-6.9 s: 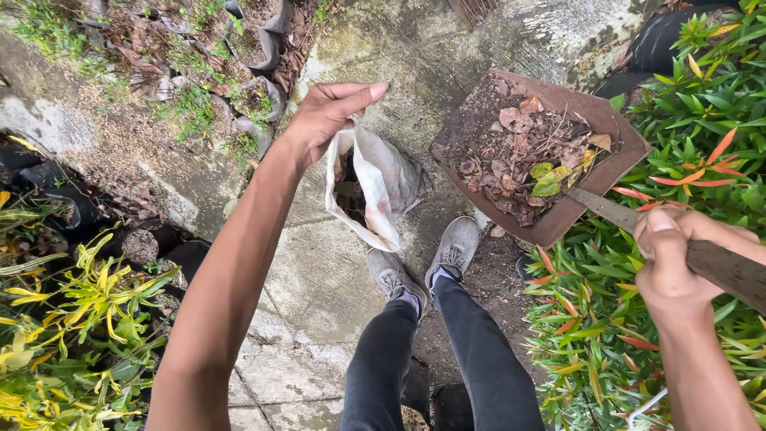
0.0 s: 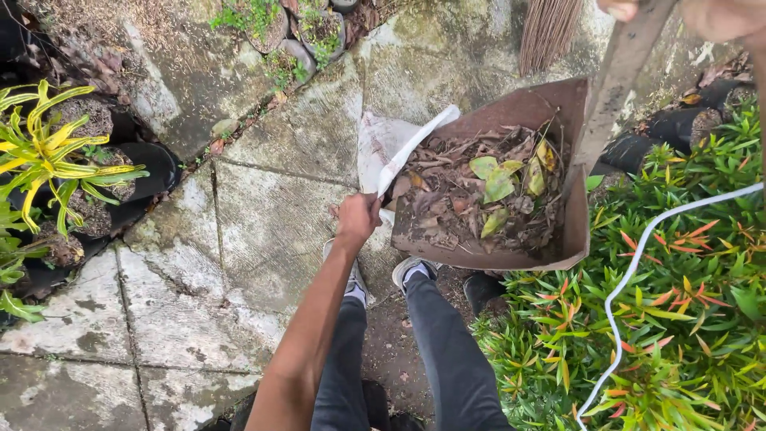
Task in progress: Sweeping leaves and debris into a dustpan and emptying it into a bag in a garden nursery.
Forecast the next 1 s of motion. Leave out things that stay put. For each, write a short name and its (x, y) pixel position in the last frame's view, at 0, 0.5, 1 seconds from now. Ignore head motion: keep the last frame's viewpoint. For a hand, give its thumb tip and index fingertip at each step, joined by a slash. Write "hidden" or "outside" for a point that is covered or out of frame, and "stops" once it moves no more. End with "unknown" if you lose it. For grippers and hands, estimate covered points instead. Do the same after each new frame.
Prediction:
brown long-handled dustpan: hidden (524, 132) (524, 155)
left hand: (371, 208)/(377, 224) (377, 193)/(382, 205) (378, 191)/(384, 199)

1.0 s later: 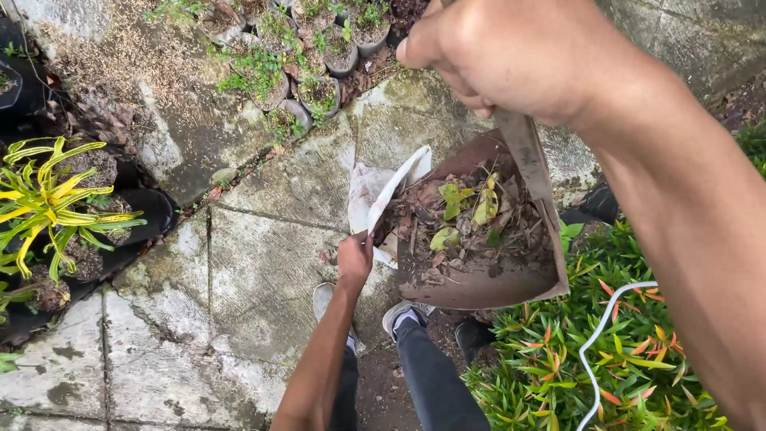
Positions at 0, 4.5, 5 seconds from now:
white woven sack: (379, 201) (390, 214) (401, 213)
brown long-handled dustpan: (479, 227) hidden (562, 188)
left hand: (369, 239)/(374, 247) (393, 265)/(375, 269) (362, 257)/(371, 267)

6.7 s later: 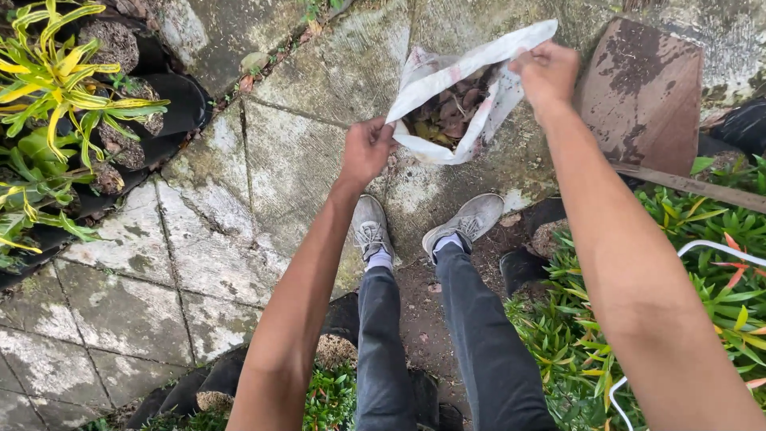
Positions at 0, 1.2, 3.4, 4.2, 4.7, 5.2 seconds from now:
white woven sack: (457, 98) (290, 98) hidden hidden hidden hidden
left hand: (394, 127)/(406, 129) (253, 153)/(262, 156) (608, 158)/(603, 141) unknown
right hand: (518, 60)/(516, 62) (358, 97)/(352, 105) (754, 209)/(705, 198) unknown

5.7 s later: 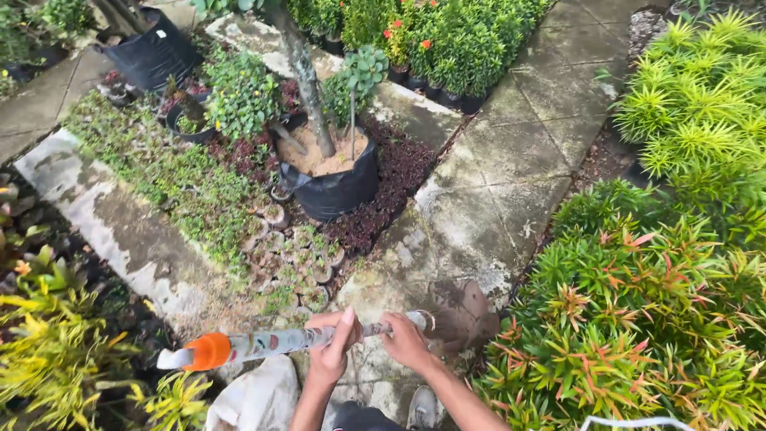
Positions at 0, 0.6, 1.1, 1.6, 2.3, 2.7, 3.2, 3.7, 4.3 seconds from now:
brown long-handled dustpan: (462, 314) (462, 314) (462, 314) (462, 314) (460, 309) (441, 299) (338, 317) outside outside
stick broom with white handle: (385, 327) (344, 409) (405, 410) (458, 352) (487, 340) (457, 346) (432, 384) outside outside
left hand: (355, 309)/(348, 347) outside (403, 430)/(429, 430) (481, 315)/(478, 318) (477, 317)/(476, 315) (410, 303)/(416, 307) (317, 394)/(315, 404) outside outside
right hand: (381, 335)/(380, 331) (372, 377)/(356, 363) (372, 369)/(375, 369) (440, 350)/(435, 340) (461, 341)/(461, 335) (450, 359)/(444, 360) (435, 389)/(425, 386) (385, 430)/outside outside

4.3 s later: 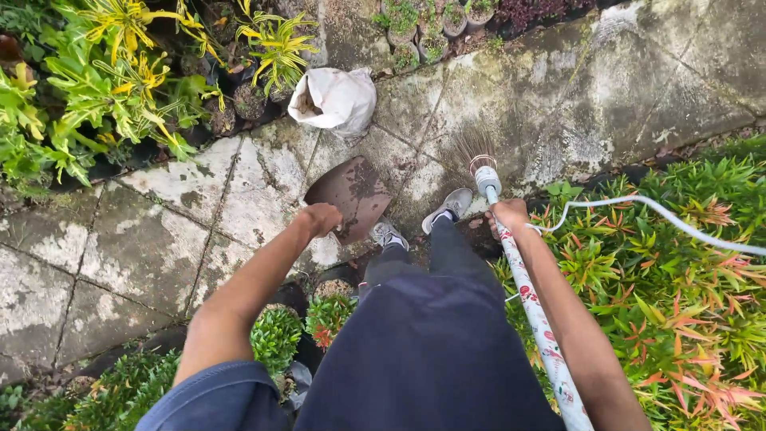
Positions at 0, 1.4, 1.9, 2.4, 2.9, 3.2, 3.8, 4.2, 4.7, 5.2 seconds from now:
brown long-handled dustpan: (349, 198) (359, 183) (361, 178) (354, 175) (336, 185) (325, 191) (292, 197) (284, 185) stops
stick broom with white handle: (497, 210) (528, 209) (551, 198) (448, 230) (462, 213) (396, 244) (444, 209) (355, 237) (410, 236) (448, 187)
left hand: (323, 229)/(322, 233) (329, 219)/(327, 213) (336, 208)/(330, 205) (341, 217)/(336, 208) (303, 230)/(298, 225) (295, 237)/(290, 232) (252, 230)/(247, 226) (250, 221)/(245, 217) (309, 275)/(301, 291) (365, 308)/(359, 318)
right hand: (492, 210)/(490, 210) (533, 219)/(536, 214) (559, 215)/(560, 208) (460, 250)/(456, 241) (471, 233)/(472, 224) (412, 263)/(408, 252) (456, 231)/(460, 222) (373, 258)/(371, 244) (427, 264)/(428, 244) (470, 209)/(468, 193)

